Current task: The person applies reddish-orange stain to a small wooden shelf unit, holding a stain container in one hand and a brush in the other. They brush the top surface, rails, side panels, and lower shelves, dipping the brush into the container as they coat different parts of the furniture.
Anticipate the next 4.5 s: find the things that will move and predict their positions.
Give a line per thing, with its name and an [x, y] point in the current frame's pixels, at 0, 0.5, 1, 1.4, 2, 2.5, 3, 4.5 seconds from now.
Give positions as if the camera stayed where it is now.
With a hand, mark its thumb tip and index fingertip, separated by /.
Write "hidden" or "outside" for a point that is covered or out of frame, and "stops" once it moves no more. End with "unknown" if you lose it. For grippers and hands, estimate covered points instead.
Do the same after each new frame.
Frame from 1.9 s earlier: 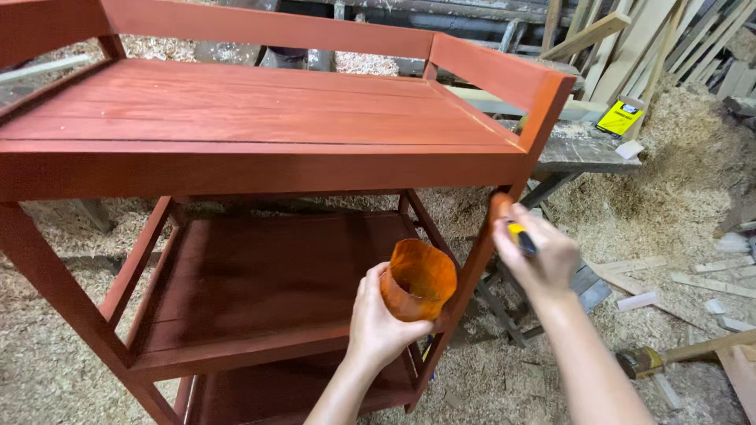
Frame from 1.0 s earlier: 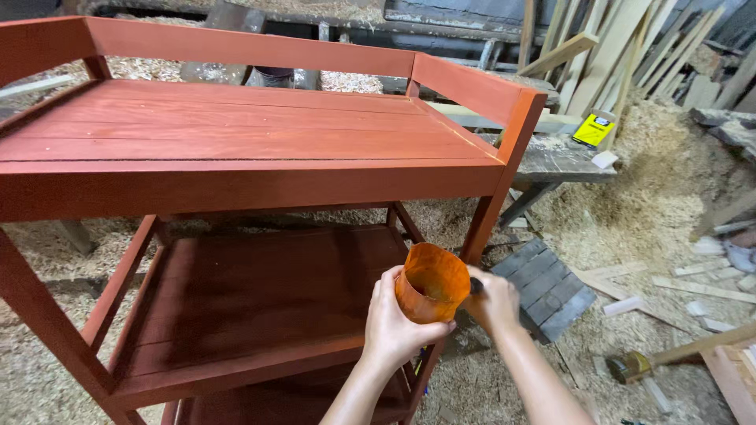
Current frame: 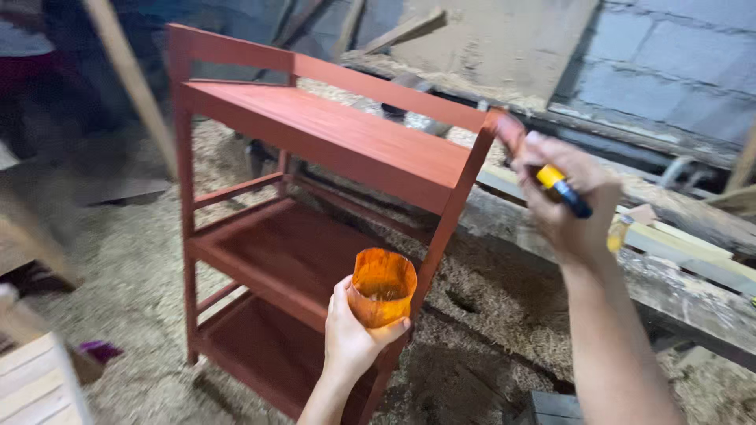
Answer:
orange plastic stain cup: [382, 289] [359, 302] [344, 329] [360, 333] [413, 319] [409, 314] [361, 340] [397, 320]
paintbrush with yellow and black handle: [534, 163] [430, 271] [387, 372] [463, 326] [444, 328] [496, 276] [421, 343] [443, 301]
left hand: [407, 320]/[359, 275] [386, 335]/[334, 288] [369, 363]/[323, 313] [377, 370]/[330, 309] [423, 345]/[388, 293] [433, 334]/[382, 309] [391, 350]/[332, 341] [427, 333]/[373, 315]
right hand: [517, 165]/[524, 149] [437, 277]/[423, 257] [388, 370]/[383, 352] [450, 323]/[459, 309] [431, 340]/[426, 316] [494, 275]/[491, 252] [415, 326]/[416, 329] [443, 288]/[439, 289]

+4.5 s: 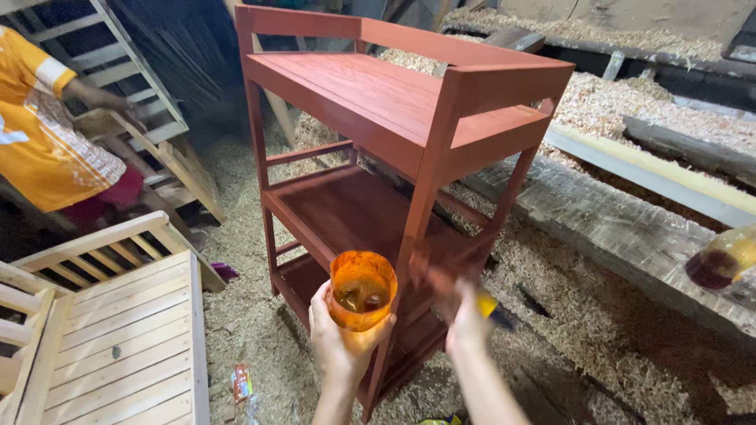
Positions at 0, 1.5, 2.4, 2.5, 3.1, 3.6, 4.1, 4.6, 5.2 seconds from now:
orange plastic stain cup: [360, 294] [378, 263] [389, 242] [389, 243] [379, 255] [389, 250] [380, 252] [377, 258] [410, 271]
paintbrush with yellow and black handle: [463, 294] [502, 197] [499, 222] [484, 267] [499, 222] [521, 204] [503, 217] [505, 212] [573, 260]
left hand: [393, 316]/[334, 281] [411, 286]/[346, 252] [423, 266]/[357, 229] [424, 267]/[360, 231] [413, 279]/[355, 242] [424, 275]/[363, 236] [415, 275]/[356, 239] [411, 281]/[352, 247] [447, 298]/[387, 258]
right hand: [462, 278]/[464, 279] [499, 189]/[510, 172] [494, 214]/[502, 201] [474, 251]/[484, 238] [491, 221]/[499, 202] [508, 199]/[521, 179] [493, 219]/[506, 195] [486, 211]/[497, 191] [579, 259]/[584, 258]

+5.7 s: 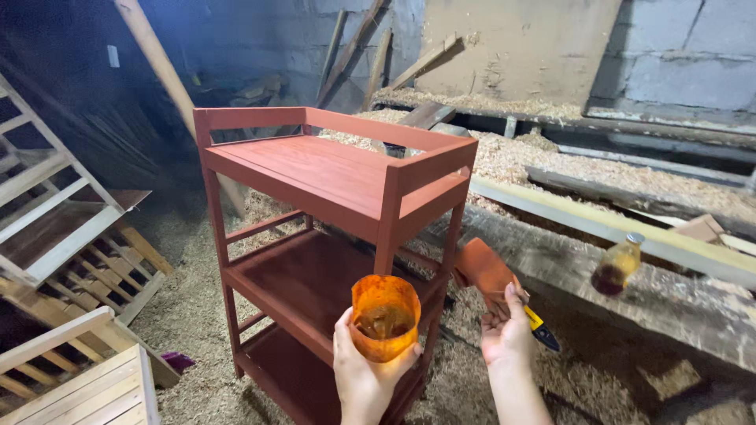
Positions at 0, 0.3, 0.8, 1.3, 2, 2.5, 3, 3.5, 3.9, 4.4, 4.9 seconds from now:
orange plastic stain cup: [384, 319] [394, 318] [390, 316] [424, 296] [400, 302] [356, 335] [368, 328] [378, 318] [399, 307] [379, 322] [338, 354]
paintbrush with yellow and black handle: [506, 295] [454, 270] [438, 266] [488, 238] [434, 267] [414, 289] [422, 274] [449, 259] [480, 242] [449, 247] [402, 295]
left hand: [417, 344]/[355, 308] [422, 345]/[366, 306] [417, 333]/[358, 308] [453, 311]/[403, 284] [433, 317]/[378, 294] [394, 343]/[331, 330] [403, 337]/[342, 321] [414, 330]/[354, 308] [432, 315]/[374, 298] [413, 338]/[353, 311] [375, 370]/[313, 347]
right hand: [511, 288]/[515, 289] [460, 278]/[466, 261] [438, 270]/[445, 254] [483, 233]/[491, 227] [432, 270]/[430, 255] [414, 298]/[408, 283] [428, 285]/[424, 267] [451, 264]/[452, 254] [479, 238]/[484, 233] [450, 251]/[450, 243] [398, 305]/[399, 287]

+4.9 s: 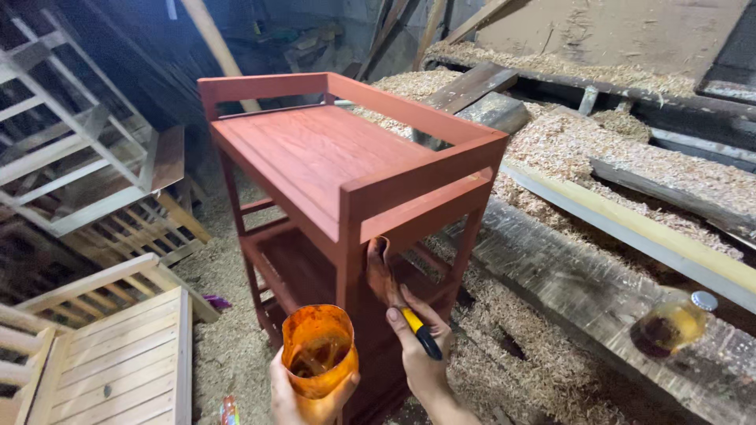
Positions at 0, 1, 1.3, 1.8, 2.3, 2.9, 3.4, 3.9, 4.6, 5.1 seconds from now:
orange plastic stain cup: [319, 352] [309, 404] outside outside outside [205, 375] [243, 370] [257, 361] [270, 359] [255, 360]
paintbrush with yellow and black handle: [399, 301] [370, 401] [344, 424] outside outside [329, 340] [330, 352] [309, 323] outside [296, 318]
left hand: [354, 377]/[297, 339] outside/[272, 385] outside/[282, 409] outside outside [228, 389]/[172, 372] [256, 377]/[224, 356] [267, 376]/[241, 349] [280, 376]/[258, 347] [268, 373]/[242, 349]
right hand: [391, 312]/[398, 291] [371, 405]/[365, 382] outside/[330, 417] outside [288, 413]/[293, 404] [336, 336]/[338, 334] [334, 341]/[340, 342] [306, 310]/[319, 314] outside [295, 307]/[302, 314]

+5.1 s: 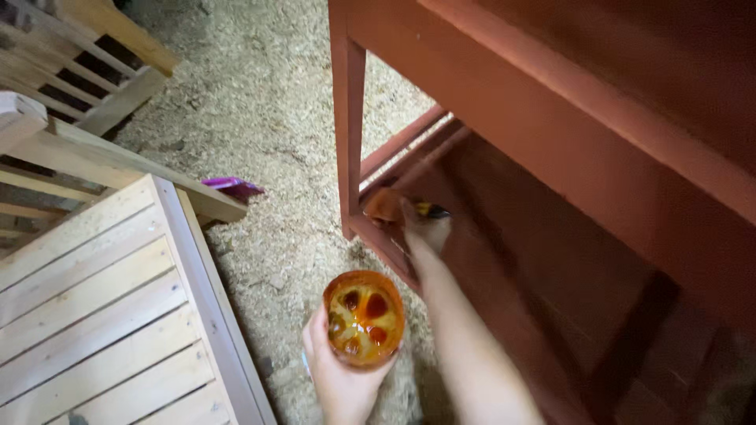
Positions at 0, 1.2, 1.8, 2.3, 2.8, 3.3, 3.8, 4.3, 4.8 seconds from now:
orange plastic stain cup: [363, 320] [424, 349] [373, 338] [394, 363] outside [624, 249] outside outside outside
paintbrush with yellow and black handle: [405, 209] outside [453, 369] outside hidden hidden outside outside outside
left hand: [400, 344]/[324, 299] [468, 390]/[387, 320] [435, 376]/[332, 301] outside/[317, 279] outside/[538, 403] [644, 399]/[498, 133] [327, 37]/outside outside outside
right hand: [400, 188]/[414, 199] outside [434, 341]/[442, 323] outside unknown

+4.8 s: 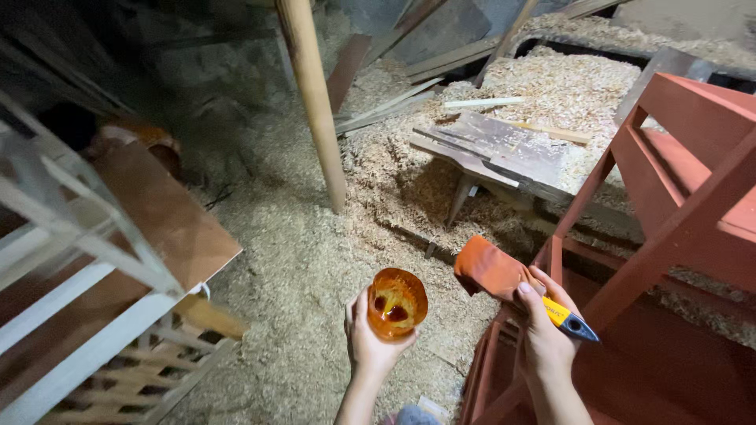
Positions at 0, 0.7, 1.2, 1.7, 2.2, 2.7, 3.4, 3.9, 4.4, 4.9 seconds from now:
orange plastic stain cup: [396, 305] [470, 198] [526, 185] [554, 200] [550, 241] [577, 259] [591, 260] [593, 256] [582, 230] [596, 234]
paintbrush with yellow and black handle: [523, 288] [569, 206] [608, 211] [618, 252] [565, 347] [605, 364] [624, 362] [640, 361] [583, 248] [601, 233]
left hand: [415, 331]/[368, 286] [471, 225]/[458, 171] [521, 212]/[526, 154] [530, 222]/[566, 177] [516, 260]/[577, 220] [535, 275]/[607, 236] [550, 278]/[624, 235] [553, 275]/[628, 231] [553, 253]/[630, 200] [559, 256]/[620, 207]
right hand: [525, 287]/[532, 268] [571, 201]/[584, 196] [615, 204]/[631, 205] [626, 253]/[657, 262] [572, 355]/[604, 375] [614, 369]/[650, 396] [638, 365]/[671, 391] [638, 355]/[697, 392] [565, 235]/[611, 236] [587, 230]/[633, 219]

